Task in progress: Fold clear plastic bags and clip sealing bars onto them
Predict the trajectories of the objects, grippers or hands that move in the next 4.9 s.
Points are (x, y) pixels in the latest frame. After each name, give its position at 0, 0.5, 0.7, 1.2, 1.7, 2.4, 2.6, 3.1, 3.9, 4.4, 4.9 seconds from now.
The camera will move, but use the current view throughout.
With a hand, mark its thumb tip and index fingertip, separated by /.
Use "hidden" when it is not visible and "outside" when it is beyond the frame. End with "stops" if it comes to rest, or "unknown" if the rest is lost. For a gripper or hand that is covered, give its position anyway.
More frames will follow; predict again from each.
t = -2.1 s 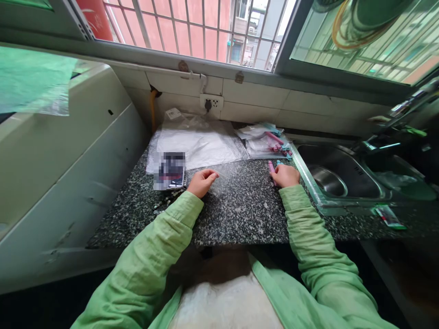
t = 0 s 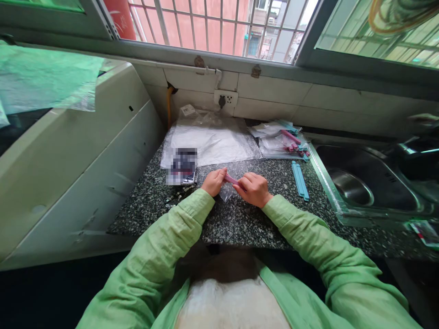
pink sealing clip: (233, 181) (232, 180) (233, 181) (233, 181) (232, 180) (235, 176) (238, 176) (245, 176) (248, 175) (247, 172) (247, 170)
small clear plastic bag: (227, 189) (228, 189) (228, 190) (228, 190) (228, 189) (227, 186) (225, 185) (223, 184) (221, 181) stops
left hand: (229, 166)/(228, 180) (230, 166)/(230, 180) (230, 166)/(230, 181) (228, 167)/(230, 181) (228, 163)/(228, 179) (225, 162)/(224, 177) (224, 161)/(224, 175) (218, 158)/(222, 172) (213, 159)/(221, 171) (210, 159)/(218, 169) (210, 158)/(217, 168)
right hand: (234, 185)/(241, 187) (235, 185)/(241, 188) (235, 185)/(241, 188) (235, 185)/(241, 188) (235, 184)/(241, 186) (242, 180)/(245, 180) (244, 179)/(246, 178) (252, 177)/(255, 178) (262, 177)/(262, 175) (266, 174)/(264, 173) (267, 171)/(264, 170)

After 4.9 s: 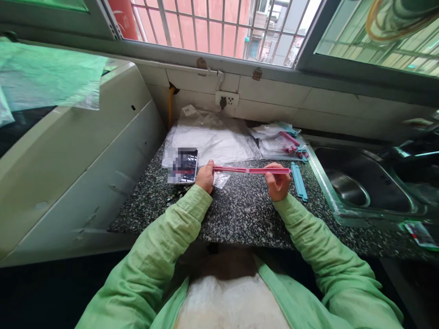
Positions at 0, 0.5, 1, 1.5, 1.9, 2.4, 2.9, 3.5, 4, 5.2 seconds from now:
pink sealing clip: (248, 170) (248, 172) (249, 175) (256, 169) (249, 174) (247, 176) (243, 178) (240, 177) (237, 174) (233, 171)
small clear plastic bag: (221, 180) (222, 180) (224, 182) (230, 180) stops
left hand: (211, 157)/(218, 168) (213, 158)/(221, 169) (215, 159)/(221, 169) (230, 172)/(228, 171) (235, 173)/(233, 174) (233, 171)/(233, 173) (230, 165)/(224, 172) (227, 165)/(221, 172) (229, 167)/(226, 173) (233, 168)/(230, 171)
right hand: (267, 172)/(264, 171) (259, 175)/(259, 170) (248, 177)/(249, 176) (255, 171)/(256, 170) (249, 176)/(250, 175) (247, 179)/(248, 178) (243, 181)/(245, 179) (245, 181)/(245, 178) (244, 180)/(242, 173) (242, 180)/(240, 174)

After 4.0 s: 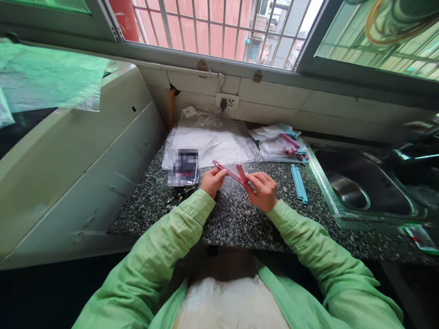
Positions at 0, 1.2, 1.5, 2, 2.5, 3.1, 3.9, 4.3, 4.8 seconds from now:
left hand: (229, 169)/(226, 175) (233, 171)/(230, 174) (233, 171)/(231, 174) (231, 173)/(231, 174) (231, 174)/(231, 174) (231, 171)/(226, 178) (236, 177)/(230, 180) stops
right hand: (245, 183)/(242, 176) (242, 183)/(240, 176) (241, 182)/(238, 176) (241, 182)/(237, 177) (240, 182)/(237, 177) (238, 186)/(237, 180) (240, 186)/(241, 187) stops

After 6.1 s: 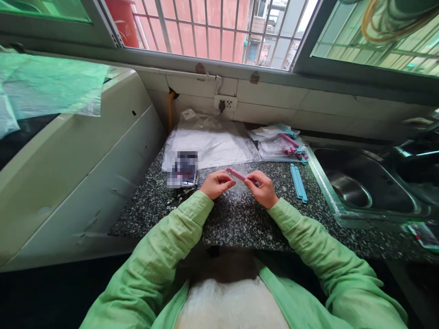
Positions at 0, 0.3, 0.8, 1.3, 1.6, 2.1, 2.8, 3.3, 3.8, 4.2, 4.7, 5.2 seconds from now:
pink sealing clip: (239, 175) (241, 175) (241, 174) (238, 179) (240, 175) (238, 170) (234, 167) (235, 171) (254, 161) (271, 145) (285, 135) (283, 141)
small clear plastic bag: (238, 184) (239, 184) (240, 183) (237, 186) (238, 183) (235, 179) (233, 177) (235, 180) (252, 169) (273, 153) (283, 142) (281, 146)
left hand: (238, 182)/(232, 186) (238, 182)/(229, 187) (241, 186)/(228, 191) (238, 179)/(232, 179) (234, 174)/(227, 178) (231, 172)/(228, 173) (228, 170)/(224, 170) (230, 170)/(225, 173) (251, 151)/(247, 159) (272, 144)/(269, 150) (280, 139)/(276, 129) (280, 149)/(279, 140)
right hand: (244, 180)/(246, 183) (246, 178)/(246, 181) (246, 178)/(246, 180) (242, 182)/(244, 185) (243, 181)/(246, 179) (243, 181)/(245, 185) (242, 182)/(244, 187) (246, 177)/(248, 170) (263, 167)/(262, 165) (281, 151)/(282, 151) (290, 141)/(292, 141) (287, 144)/(290, 144)

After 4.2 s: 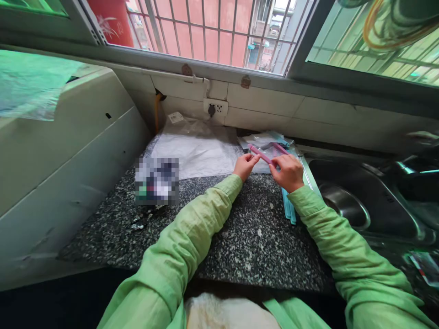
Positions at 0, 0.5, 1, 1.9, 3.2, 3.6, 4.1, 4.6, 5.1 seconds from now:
pink sealing clip: (261, 155) (278, 144) (276, 150) (276, 143) (275, 151) stops
small clear plastic bag: (261, 164) (274, 152) (273, 156) hidden hidden hidden hidden hidden hidden
clear plastic bag: hidden hidden hidden hidden (196, 155) (220, 166) (226, 185) (221, 201) (219, 207)
left hand: (260, 155)/(258, 162) (271, 149)/(268, 137) (272, 159)/(271, 150) (272, 137)/(272, 133) (174, 153)/(174, 151) (211, 189)/(210, 180) (217, 207)/(222, 195) (200, 214)/(200, 217) (199, 232)/(200, 233)
right hand: (270, 164)/(271, 163) (282, 152)/(284, 151) (278, 154)/(282, 154) (273, 140)/(275, 142) (217, 144)/(217, 147) (239, 155)/(238, 156) (247, 205)/(247, 205) (242, 229)/(243, 230) (252, 232)/(253, 234)

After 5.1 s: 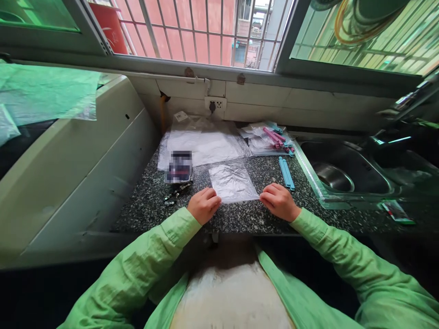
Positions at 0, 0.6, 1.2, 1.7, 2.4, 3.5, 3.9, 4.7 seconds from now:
clear plastic bag: (233, 182) (233, 184) (239, 189) (254, 184) (242, 189) (229, 205) (223, 218) (208, 207)
left hand: (220, 201)/(220, 203) (233, 202)/(230, 204) (213, 194)/(213, 186) (224, 183)/(221, 184) (216, 176)/(213, 175) (224, 227)/(231, 227) (205, 235)/(211, 233) (194, 212)/(190, 215)
right hand: (261, 197)/(262, 200) (239, 204)/(240, 204) (262, 193)/(264, 193) (279, 182)/(280, 183) (270, 178)/(271, 180) (256, 222)/(252, 218) (249, 220)/(245, 215) (232, 205)/(234, 209)

